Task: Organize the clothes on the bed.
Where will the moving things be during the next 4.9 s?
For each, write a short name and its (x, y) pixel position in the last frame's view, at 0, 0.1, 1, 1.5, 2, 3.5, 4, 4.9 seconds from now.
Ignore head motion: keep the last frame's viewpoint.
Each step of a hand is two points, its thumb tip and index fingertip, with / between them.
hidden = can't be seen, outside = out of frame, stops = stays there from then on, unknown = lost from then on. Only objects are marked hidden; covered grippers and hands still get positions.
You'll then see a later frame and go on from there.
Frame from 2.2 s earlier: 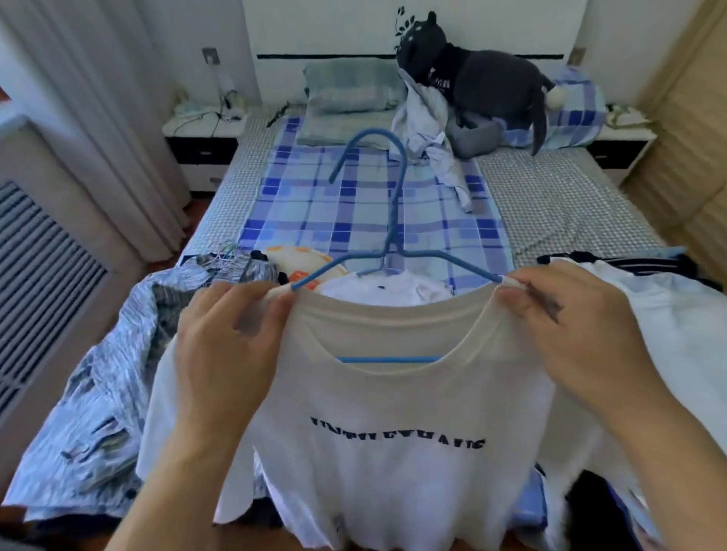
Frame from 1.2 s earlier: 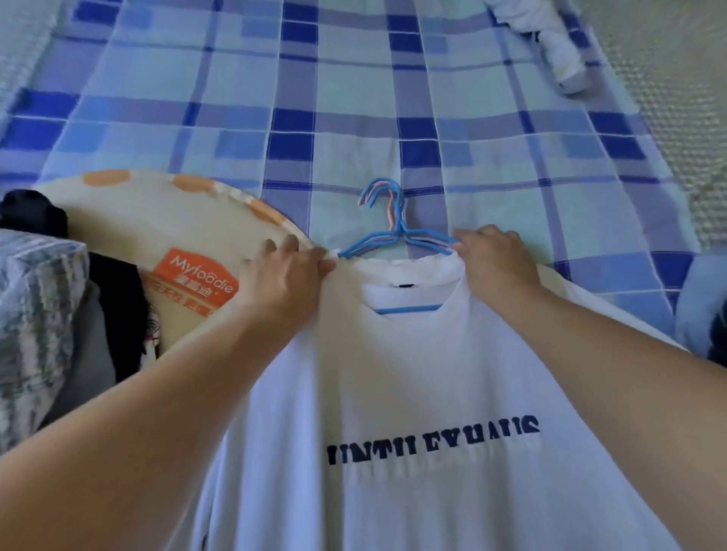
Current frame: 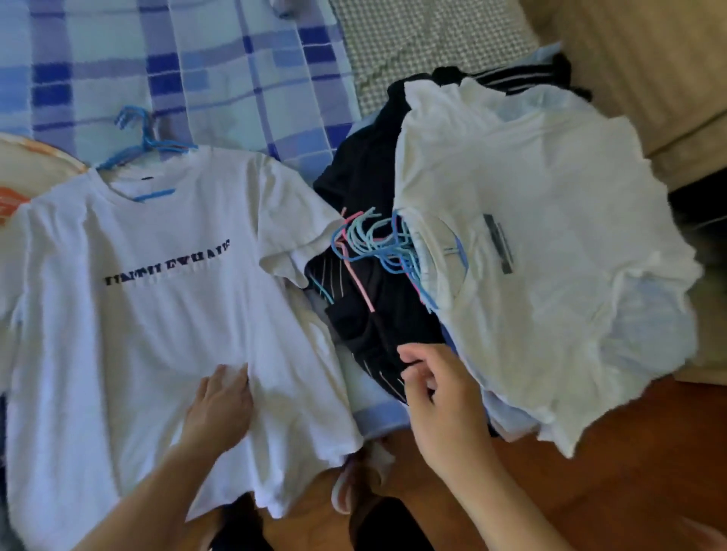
white T-shirt with small rectangular print: (534, 244) (534, 244) (579, 236) outside hidden outside (166, 264) (183, 324)
left hand: (241, 386)/(237, 378) (282, 393)/(269, 388) (340, 465)/(355, 455) (548, 406)/(563, 384) unknown
right hand: (414, 370)/(400, 351) (464, 387)/(446, 369) (595, 284)/(586, 292) unknown

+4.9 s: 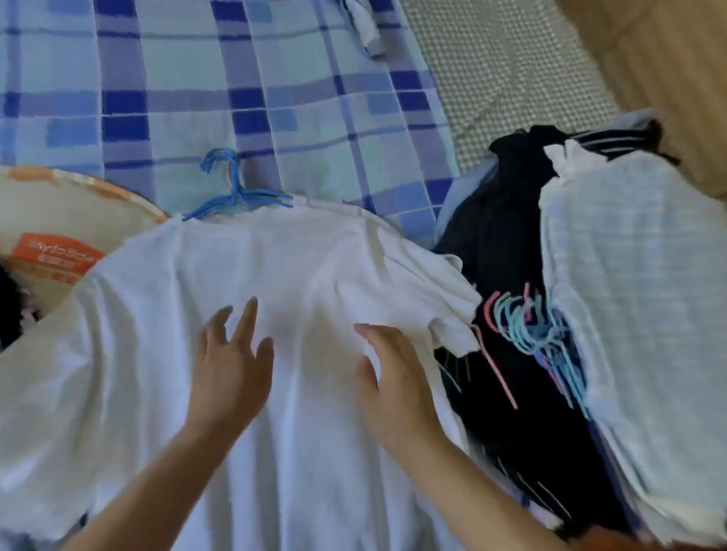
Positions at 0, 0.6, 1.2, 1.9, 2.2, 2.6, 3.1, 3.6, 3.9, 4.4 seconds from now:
light blue plaid button-up shirt: (647, 329) (647, 329) (685, 341) outside hidden hidden hidden hidden hidden hidden
left hand: (270, 352)/(255, 312) (426, 539)/(408, 510) outside outside unknown
right hand: (373, 366)/(363, 334) outside/(717, 545) (639, 426)/(639, 403) unknown

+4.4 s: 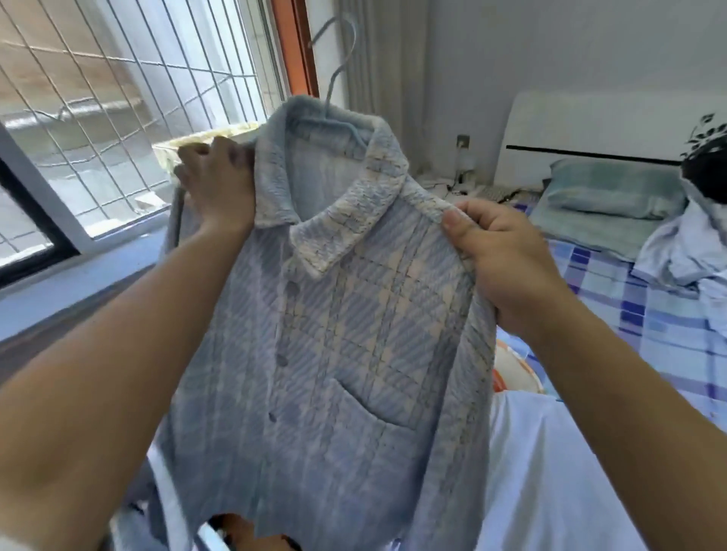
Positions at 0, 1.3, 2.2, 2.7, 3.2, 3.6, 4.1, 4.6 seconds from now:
light blue plaid button-up shirt: (329, 364) (368, 420) (354, 397) stops
left hand: (237, 158)/(236, 162) (423, 414)/(430, 421) (538, 538)/(544, 535) outside outside outside unknown
right hand: (441, 211)/(425, 229) (448, 417)/(442, 431) outside outside outside unknown

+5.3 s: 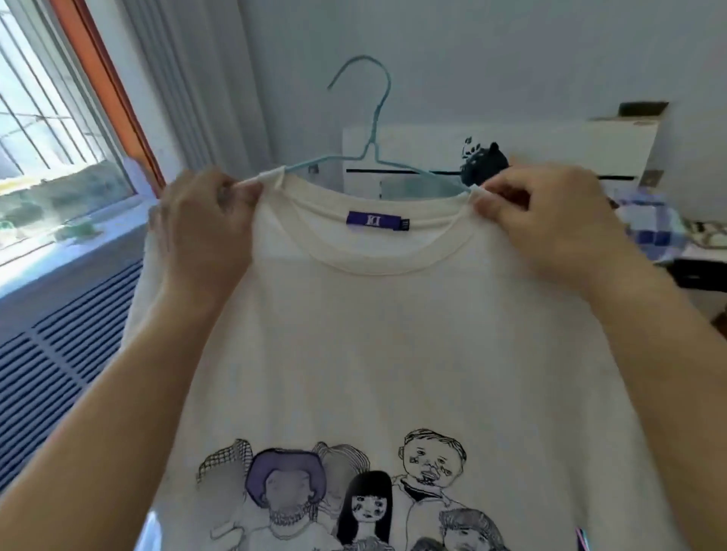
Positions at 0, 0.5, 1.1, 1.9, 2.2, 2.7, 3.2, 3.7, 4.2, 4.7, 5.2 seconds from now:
white T-shirt with cartoon people: (381, 409) (354, 485) (397, 469) (380, 482) stops
white T-shirt with small black logo: outside outside outside outside outside outside outside hidden outside (432, 468) (369, 455)
left hand: (256, 184)/(244, 192) (313, 368)/(314, 377) (381, 383)/(378, 368) (444, 549)/(448, 519) outside outside outside outside (688, 111)/(582, 150) (254, 200)/(234, 208) (324, 364)/(318, 373)
right hand: (468, 201)/(471, 205) (421, 383)/(426, 393) (443, 389)/(450, 381) (513, 526)/(514, 507) outside outside outside unknown

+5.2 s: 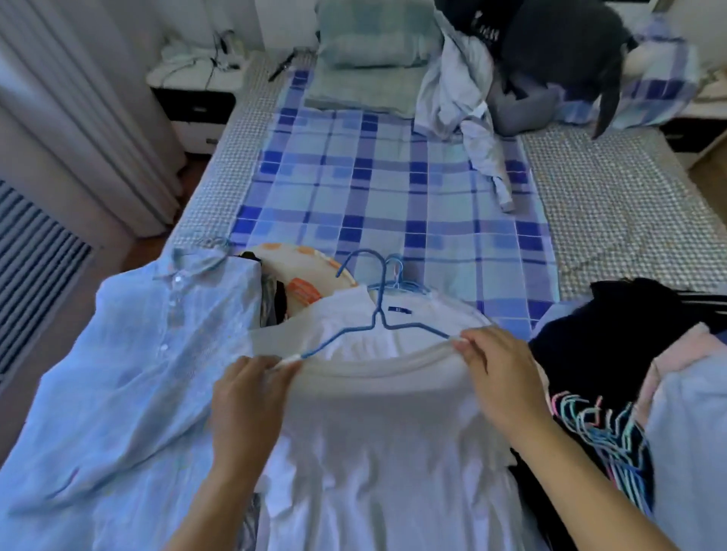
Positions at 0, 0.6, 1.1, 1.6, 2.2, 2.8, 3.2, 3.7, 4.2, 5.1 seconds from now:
white T-shirt with small black logo: (386, 466) (389, 393) (379, 419) (379, 419) (379, 419) (379, 419) (379, 419) (379, 419) hidden hidden
lavender T-shirt reading DIFFERENT THAN: (693, 443) (693, 443) (693, 443) (693, 443) outside outside outside outside outside (421, 547)
left hand: (295, 354)/(288, 363) (360, 317)/(353, 297) (394, 357)/(389, 331) outside/(607, 523) outside/(613, 543) outside outside unknown
right hand: (456, 330)/(456, 337) (428, 317)/(433, 303) (430, 332)/(433, 307) outside (633, 513)/(643, 522) outside unknown

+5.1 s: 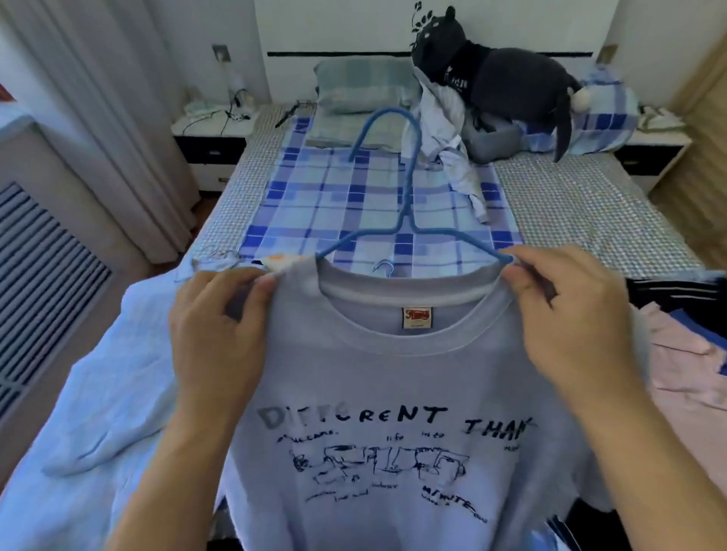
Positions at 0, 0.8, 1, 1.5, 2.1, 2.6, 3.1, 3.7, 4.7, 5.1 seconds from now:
lavender T-shirt reading DIFFERENT THAN: (398, 437) (389, 374) (388, 372) (392, 371) (395, 376) (390, 377) (366, 388) stops
pink T-shirt: (687, 398) (687, 398) (687, 398) (687, 398) (687, 398) (687, 398) (687, 398) (687, 398) outside hidden
left hand: (260, 290)/(263, 291) (349, 302)/(342, 292) (355, 304)/(344, 292) (360, 302)/(359, 296) (373, 290)/(368, 287) (374, 286)/(370, 283) (431, 378)/(432, 357) (499, 447)/(487, 443) (698, 537)/(710, 537) unknown
right hand: (515, 278)/(509, 263) (420, 303)/(426, 293) (411, 299)/(419, 289) (415, 297)/(410, 293) (398, 294)/(405, 285) (398, 287)/(405, 281) (463, 369)/(464, 354) (648, 541)/(635, 523) outside unknown

